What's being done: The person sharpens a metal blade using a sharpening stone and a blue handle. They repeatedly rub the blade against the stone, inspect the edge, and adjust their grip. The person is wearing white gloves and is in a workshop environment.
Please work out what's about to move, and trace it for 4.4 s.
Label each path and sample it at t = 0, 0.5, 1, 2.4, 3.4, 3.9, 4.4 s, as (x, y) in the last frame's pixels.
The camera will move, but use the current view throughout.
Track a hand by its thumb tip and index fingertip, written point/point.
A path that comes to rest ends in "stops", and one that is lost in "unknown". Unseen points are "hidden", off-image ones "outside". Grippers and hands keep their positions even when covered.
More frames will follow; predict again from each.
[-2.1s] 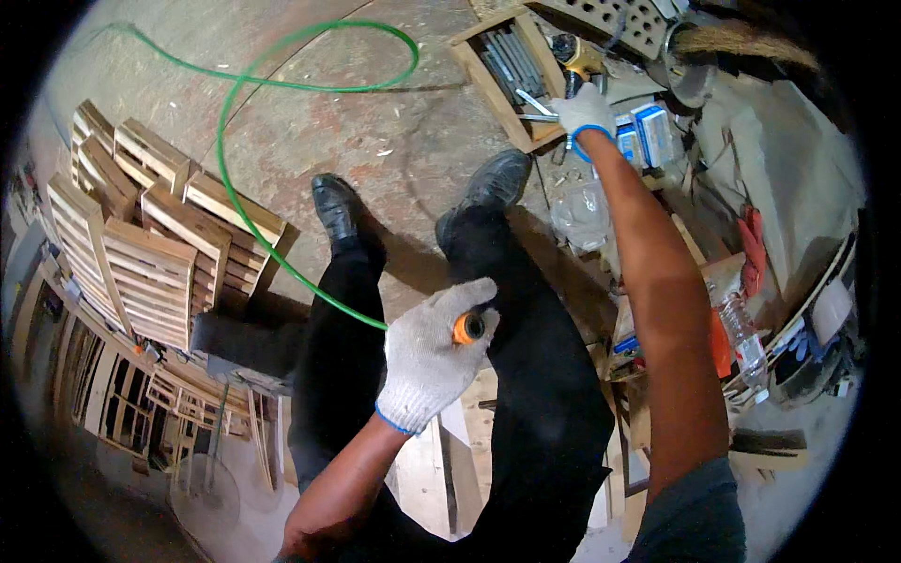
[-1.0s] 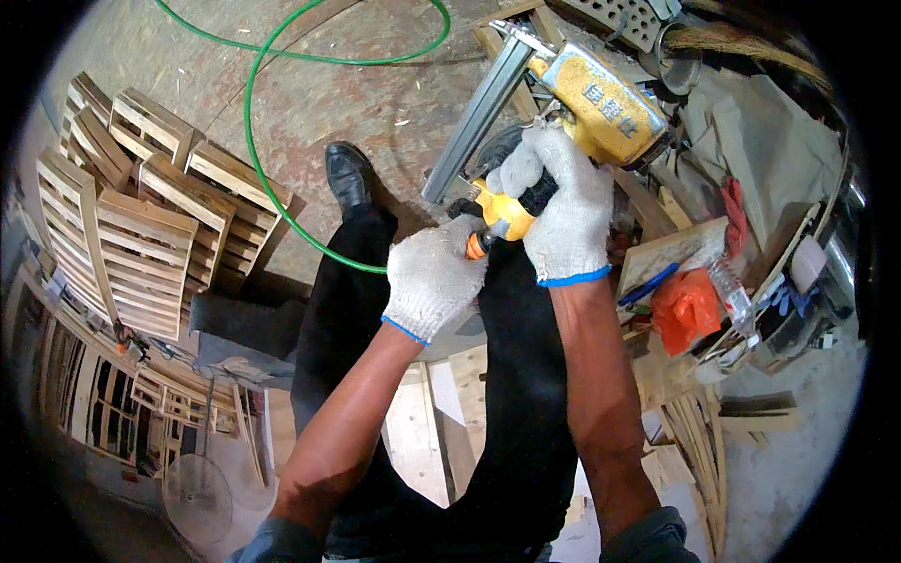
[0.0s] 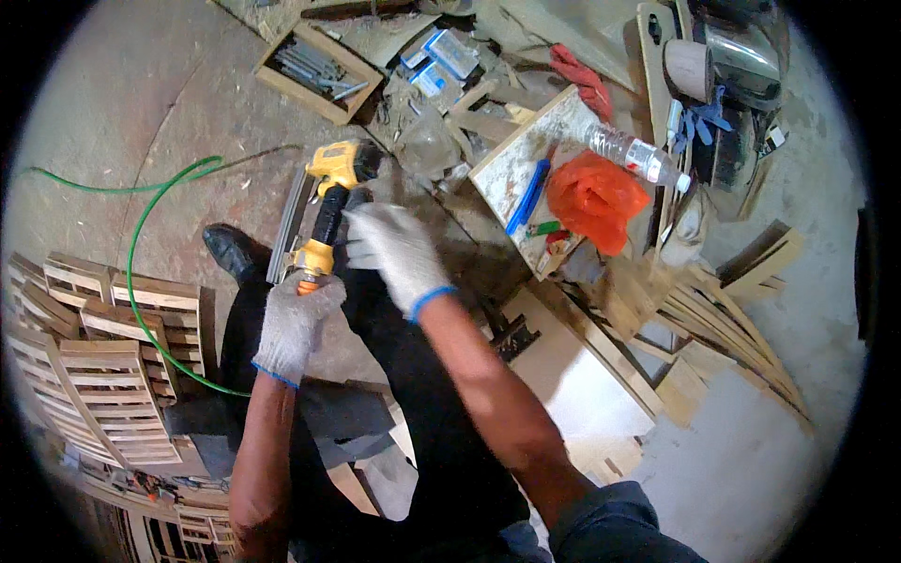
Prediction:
yellow pneumatic nail gun: (324, 204) (283, 111) (282, 152) hidden hidden hidden hidden
green air hose with orange coupler: (131, 260) (129, 234) (139, 264) (36, 208) stops
blue utility knife: (528, 197) (535, 186) (440, 241) hidden hidden hidden hidden
left hand: (337, 290)/(333, 292) (274, 155)/(270, 169) (318, 277)/(311, 277) unknown
right hand: (357, 215)/(352, 217) (512, 199)/(524, 210) (418, 253)/(419, 264) unknown

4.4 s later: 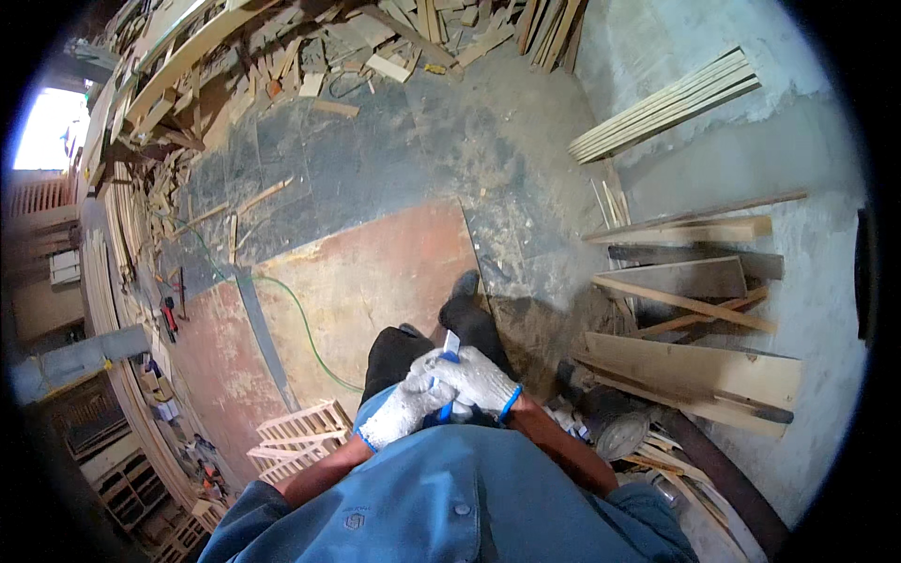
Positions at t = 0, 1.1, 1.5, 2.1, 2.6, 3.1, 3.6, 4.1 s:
blue utility knife: (448, 386) (460, 30) outside outside outside outside outside outside
worn silver knife blade: (450, 342) (474, 42) outside outside hidden hidden hidden hidden
left hand: (449, 383)/(457, 370) (458, 61)/(468, 91) outside outside outside outside outside outside
right hand: (429, 367)/(419, 372) (452, 47)/(446, 59) outside outside outside outside outside outside

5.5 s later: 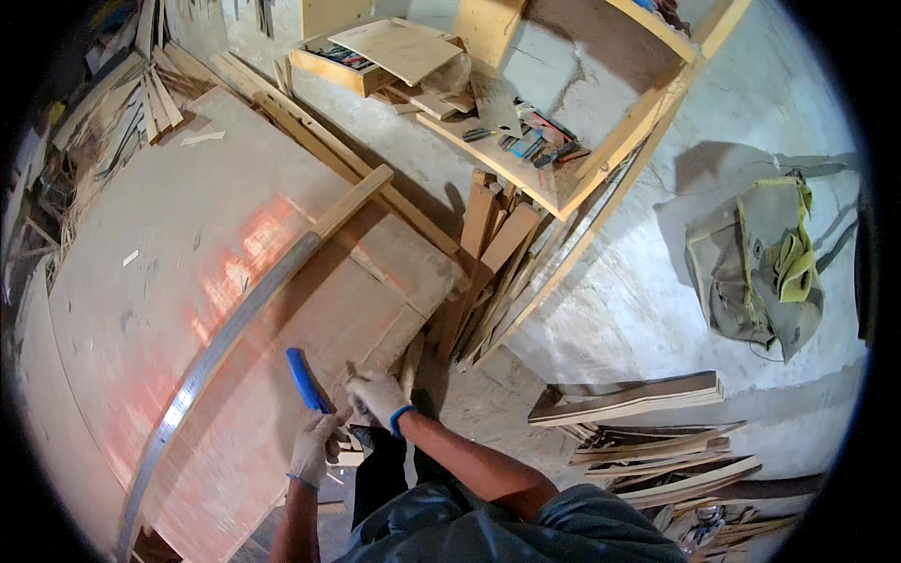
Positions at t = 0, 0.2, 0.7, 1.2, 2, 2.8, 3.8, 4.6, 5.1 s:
blade case with light blue label: (524, 142) (524, 142) (524, 142) (524, 142) hidden (500, 163) (395, 339) (311, 415) (301, 415)
left hand: (333, 419)/(339, 425) (312, 416)/(319, 421) (275, 395)/(272, 386) (428, 262)/(430, 246) (516, 164)/(502, 152) (490, 178)/(483, 176) (339, 344)/(359, 337) (266, 394)/(278, 384) (266, 398)/(280, 385)
right hand: (350, 381)/(354, 397) (442, 233)/(429, 249) (400, 366)/(401, 374) (436, 402)/(437, 410) (487, 370)/(489, 380) (480, 358)/(483, 366) (387, 352)/(388, 364) (329, 427)/(342, 436) (318, 428)/(328, 436)

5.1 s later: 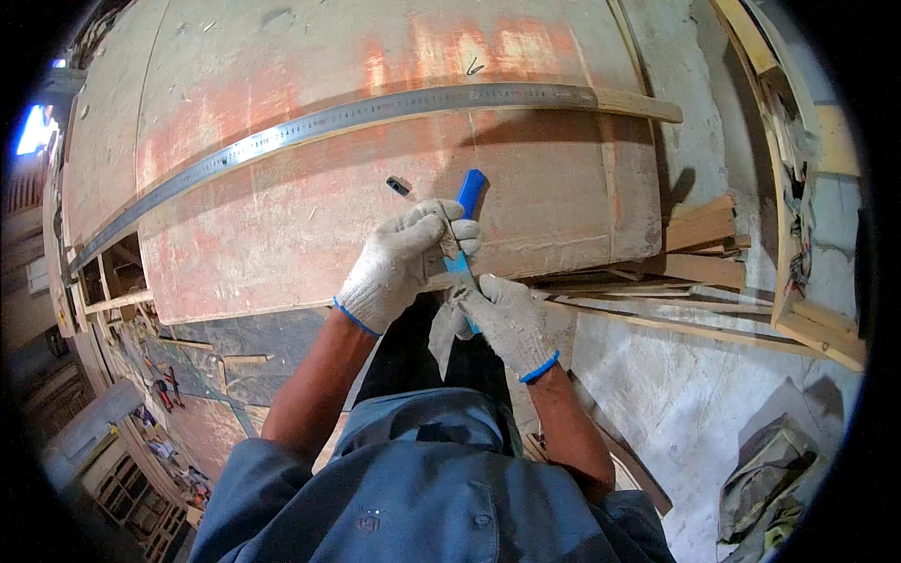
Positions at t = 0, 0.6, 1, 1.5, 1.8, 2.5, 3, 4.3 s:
blade case with light blue label: (458, 265) (444, 257) (425, 262) (408, 267) (410, 267) (429, 253) (436, 254) (452, 238)
left hand: (434, 214)/(455, 208) (397, 194)/(433, 199) (384, 197)/(404, 197) (365, 202)/(377, 213) (355, 182)/(381, 181) (324, 167)/(348, 163) (342, 184)/(356, 174) (378, 201)/(386, 207)
right hand: (460, 290)/(456, 303) (451, 287)/(442, 298) (436, 294)/(435, 308) (429, 298)/(424, 307) (433, 297)/(433, 316) (446, 285)/(436, 294) (451, 286)/(439, 293) (457, 270)/(447, 286)

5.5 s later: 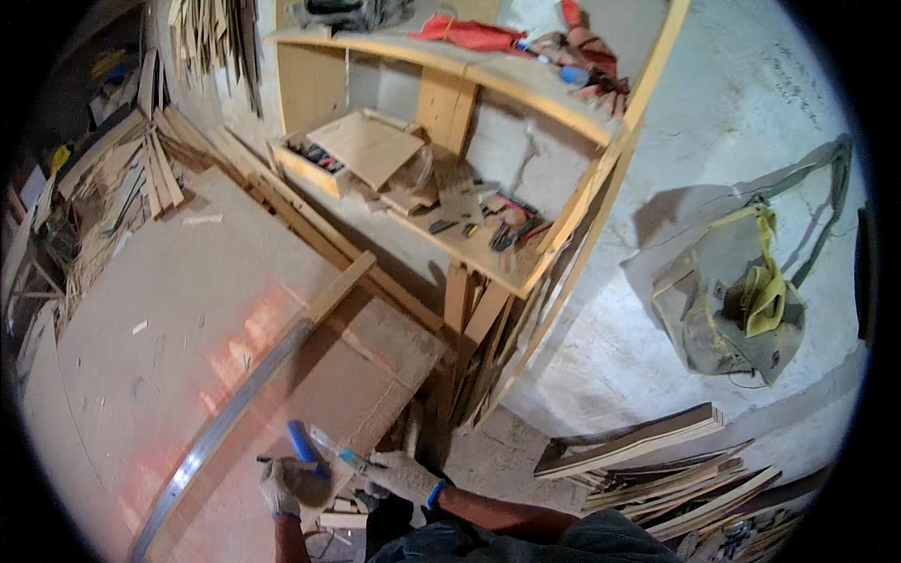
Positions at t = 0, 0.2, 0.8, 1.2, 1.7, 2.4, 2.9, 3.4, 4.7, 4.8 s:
blade case with light blue label: (346, 456) (345, 458) (342, 458) (353, 431) (347, 442) (345, 461) (353, 456) (353, 449) (390, 407) (387, 406)
spare silver knife blade: (300, 466) (297, 466) (297, 465) (297, 449) (297, 423) (306, 442) (313, 440) hidden hidden hidden
left hand: (281, 462)/(289, 463) (275, 462)/(286, 461) (274, 461)/(285, 461) (259, 425)/(267, 421) (260, 413)/(272, 407) (274, 432)/(285, 427) (286, 430)/(297, 426) (304, 427)/(315, 418) (309, 477)/(302, 476) (318, 460)/(316, 456)
right hand: (363, 471)/(369, 478) (362, 470)/(367, 478) (357, 471)/(362, 481) (363, 451)/(365, 459) (358, 461)/(361, 472) (359, 476)/(365, 487) (371, 471)/(374, 483) (371, 464)/(374, 475) (394, 417)/(390, 423) (394, 419)/(392, 424)

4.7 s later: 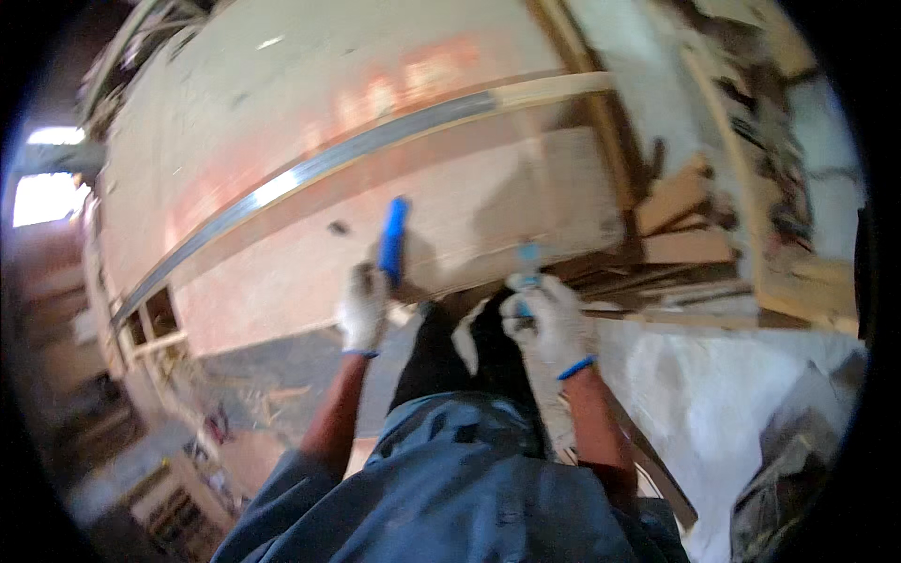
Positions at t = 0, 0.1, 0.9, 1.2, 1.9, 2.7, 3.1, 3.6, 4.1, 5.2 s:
blade case with light blue label: (528, 263) (525, 260) (797, 228) (781, 252) stops
clear blade case with yellow label: hidden hidden hidden hidden (787, 137) (799, 123) (805, 116) (685, 200) (548, 260) (463, 307)
dusty translucent plastic sheet: hidden hidden (793, 121) (797, 124) (815, 111) hidden hidden hidden hidden hidden
left hand: (380, 276)/(373, 269) (403, 267)/(404, 259) (796, 239)/(785, 220) (757, 141)/(757, 109) (740, 94)/(742, 73) (789, 148)/(794, 129) (807, 128)/(802, 113) (690, 218)/(676, 174) (512, 250)/(507, 206) (382, 295)/(418, 302)
right hand: (526, 284)/(515, 284) (523, 284)/(516, 285) (597, 310)/(584, 299) (598, 315)/(582, 310) (600, 309)/(584, 303) (596, 315)/(584, 313) (584, 307)/(574, 305) (649, 289)/(621, 277) (575, 279)/(565, 261) (549, 289)/(536, 298)

